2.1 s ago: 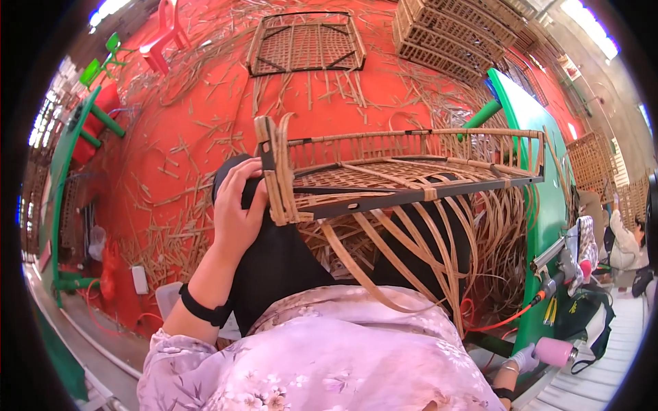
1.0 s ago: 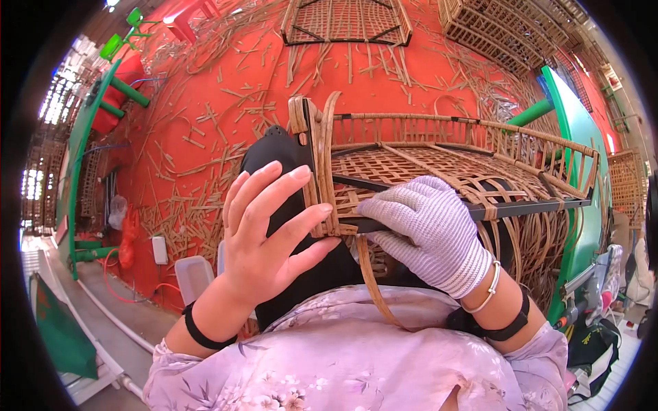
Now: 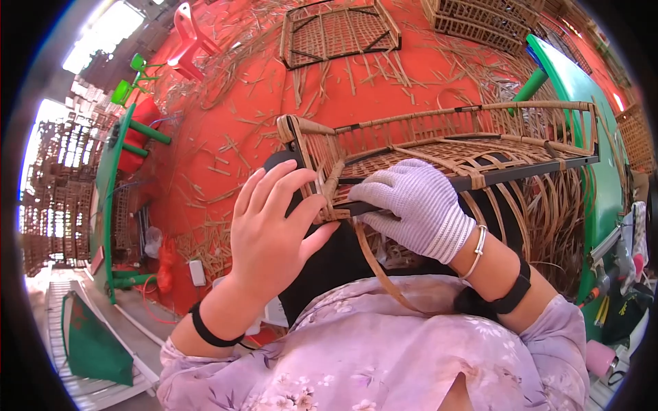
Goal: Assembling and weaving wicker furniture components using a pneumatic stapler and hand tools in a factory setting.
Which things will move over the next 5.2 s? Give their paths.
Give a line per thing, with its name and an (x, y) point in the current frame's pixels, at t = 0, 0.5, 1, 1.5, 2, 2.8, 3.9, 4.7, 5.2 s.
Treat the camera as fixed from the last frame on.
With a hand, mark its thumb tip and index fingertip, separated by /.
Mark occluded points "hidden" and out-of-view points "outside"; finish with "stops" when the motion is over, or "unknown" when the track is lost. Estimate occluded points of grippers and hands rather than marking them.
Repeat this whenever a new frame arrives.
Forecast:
wicker basket frame with black metal rim: (442, 152) (450, 148) (451, 151) (450, 151) (450, 154) (445, 152) (441, 162) (430, 163) (420, 135)
rattan binding strip: (321, 185) (323, 193) (323, 197) (337, 186) (329, 195) (323, 196) (352, 189) (362, 256) (322, 189)
left hand: (321, 228)/(315, 207) (317, 228)/(319, 209) (317, 222)/(319, 202) (323, 219)/(324, 201) (318, 217)/(315, 189) (319, 221)/(320, 202) (341, 223)/(337, 209) (352, 231)/(378, 228) (319, 179)/(331, 194)
right hand: (367, 216)/(360, 196) (363, 216)/(357, 197) (359, 212)/(359, 198) (370, 274)/(355, 245) (352, 211)/(354, 195) (346, 213)/(341, 195) (354, 228)/(358, 236) (357, 296)/(361, 317) (462, 175)/(460, 128)

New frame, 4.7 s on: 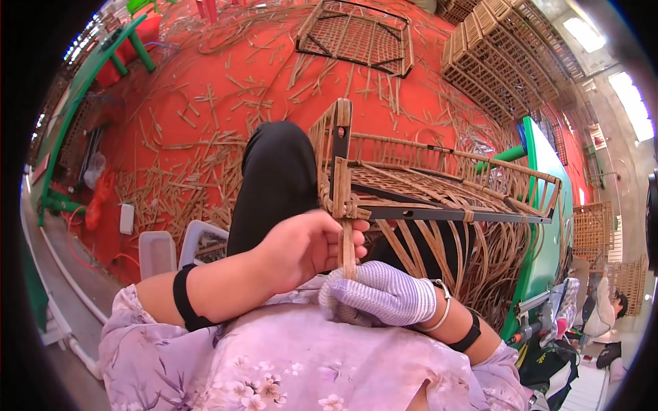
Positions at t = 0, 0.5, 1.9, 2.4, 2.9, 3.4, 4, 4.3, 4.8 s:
wicker basket frame with black metal rim: (432, 187) (435, 162) (417, 157) (419, 163) (429, 173) stops
rattan binding strip: (349, 247) (322, 171) (311, 183) (311, 171) (332, 178) (320, 209) (307, 128) (312, 125) (350, 94)
left hand: (340, 220)/(363, 227) (324, 160)/(331, 179) (302, 211)/(302, 187) (309, 179)/(305, 218) (352, 197)/(332, 257) (320, 153)/(298, 224) (368, 42)/(367, 59) (373, 50)/(380, 62) (355, 48)/(331, 44)
right hand: (336, 285)/(327, 307) (453, 206)/(466, 170) (329, 156)/(330, 133) (328, 157)/(330, 134) (335, 172)/(334, 142) (330, 170)/(335, 149) (323, 165)/(335, 141) (330, 156)/(334, 141) (324, 163)/(332, 149)

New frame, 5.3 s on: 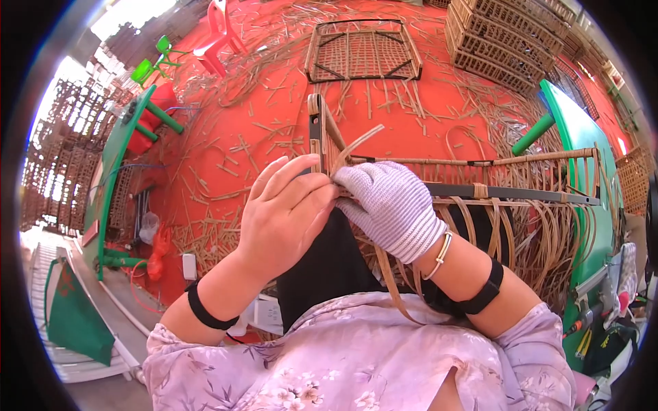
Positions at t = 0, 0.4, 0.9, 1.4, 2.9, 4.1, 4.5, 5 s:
rattan binding strip: (352, 146) (337, 136) (347, 196) (346, 199) (339, 158) (347, 208) (347, 213) (333, 225)
left hand: (323, 206)/(332, 189) (328, 199)/(336, 184) (332, 198)/(339, 182) (333, 198)/(343, 177) (334, 199)/(340, 174) (342, 197)/(342, 178) stops
right hand: (342, 199)/(348, 184) (351, 213)/(350, 182) (362, 196)/(352, 178) (342, 209)/(340, 226) (337, 143)/(357, 150) (351, 195)/(346, 198) (340, 207)/(335, 210) (360, 210)/(351, 228)

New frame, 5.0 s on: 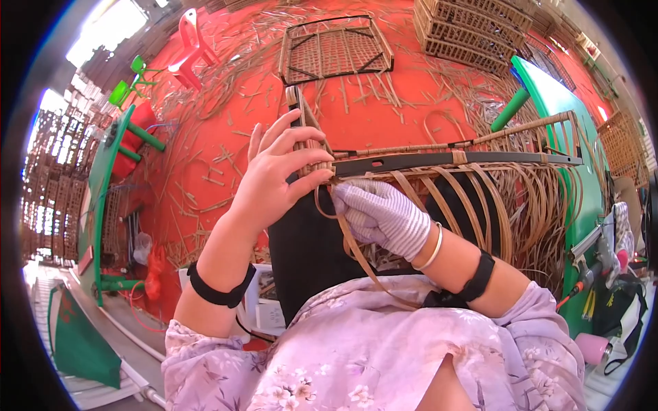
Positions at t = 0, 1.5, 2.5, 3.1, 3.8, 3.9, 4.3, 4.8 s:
wicker basket frame with black metal rim: (424, 156) (437, 147) (425, 147) (422, 145) (452, 156) (449, 150) (426, 148) (422, 143)
rattan binding strip: (321, 206) (344, 188) (329, 123) (352, 88) (349, 94) (348, 94) (347, 98) (351, 86)
left hand: (325, 176)/(324, 162) (343, 187)/(340, 157) (339, 141)/(329, 152) (341, 134)/(322, 149) (303, 128)/(290, 143) (314, 134)/(303, 147) (335, 134)/(316, 149) (349, 131)/(318, 148)
right hand: (344, 187)/(339, 206) (367, 189)/(363, 216) (364, 219)/(368, 190) (452, 224)/(450, 207) (603, 250)/(600, 249) (602, 264)/(604, 264) (600, 254)/(593, 257) (604, 249)/(596, 249)

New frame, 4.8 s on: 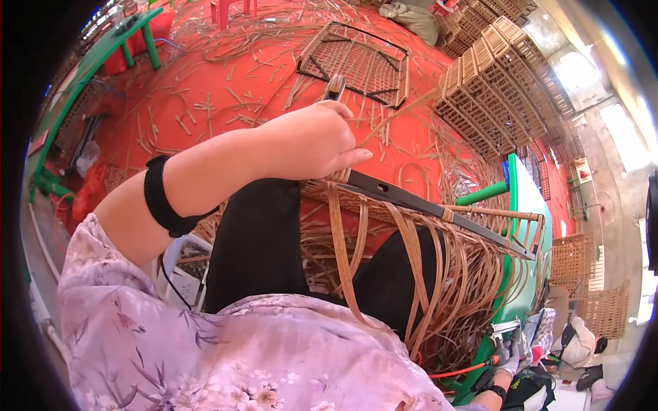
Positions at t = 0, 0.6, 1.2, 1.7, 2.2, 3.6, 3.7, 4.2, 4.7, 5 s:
wicker basket frame with black metal rim: (422, 206) (422, 204) (429, 193) (423, 201) (414, 198) (380, 194) (404, 205) (426, 213) (447, 210) (443, 211)
gray pneumatic stapler: (508, 339) (507, 338) (507, 341) (540, 335) (505, 249) (412, 206) (414, 207) (550, 297) (522, 344) (522, 338)
rattan binding strip: (389, 119) (391, 111) (396, 90) (391, 103) hidden hidden hidden (390, 112) (356, 129) (331, 141)
left hand: (362, 159)/(321, 158) (363, 150)/(336, 153) (375, 125)/(339, 128) (366, 138)/(337, 138) (361, 147)/(346, 143) (372, 154)/(342, 155) (369, 154)/(341, 154) (363, 157)/(327, 163) (304, 107)/(300, 113) (302, 110)/(301, 113)
right hand: (521, 341)/(513, 339) (517, 345)/(510, 344) (513, 342)/(506, 342) (548, 344)/(543, 339) (493, 285)/(498, 268) (432, 256)/(440, 228) (432, 257)/(439, 229) (536, 296)/(531, 292) (507, 339)/(501, 339) (515, 336)/(503, 339)

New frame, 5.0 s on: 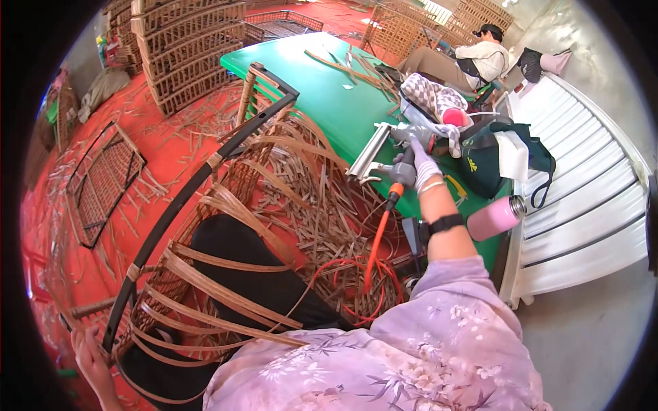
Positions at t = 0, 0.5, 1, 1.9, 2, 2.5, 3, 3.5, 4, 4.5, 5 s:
wicker basket frame with black metal rim: (204, 195) (141, 283) (142, 286) (143, 277) (143, 280) (141, 282) (142, 286) (204, 197) (147, 275) stops
yellow-handled cutters: (455, 186) (456, 180) (457, 176) (397, 141) (241, 203) (108, 356) (108, 362) (116, 332) (118, 351) (196, 200) (447, 160)
rattan binding strip: (92, 354) (108, 389) (101, 372) (88, 341) (83, 340) (78, 338) (79, 340) (75, 336) (58, 336) hidden hidden
left hand: (87, 336)/(90, 332) (104, 358)/(96, 347) (102, 358)/(95, 347) (102, 353)/(98, 346) (102, 353)/(97, 346) (102, 357)/(97, 349) (103, 359)/(99, 351) (92, 349)/(89, 338) (81, 348)/(79, 338) (107, 403)/(102, 392) (112, 382)/(107, 372)
right hand: (410, 140)/(408, 154) (451, 182)/(466, 176) (452, 180)/(467, 179) (396, 144)/(401, 130) (312, 166)/(305, 134) (148, 308)/(124, 282) (142, 319)/(123, 297) (145, 328)/(135, 308) (140, 338)/(123, 310) (254, 187)/(269, 143) (431, 163)/(456, 164)

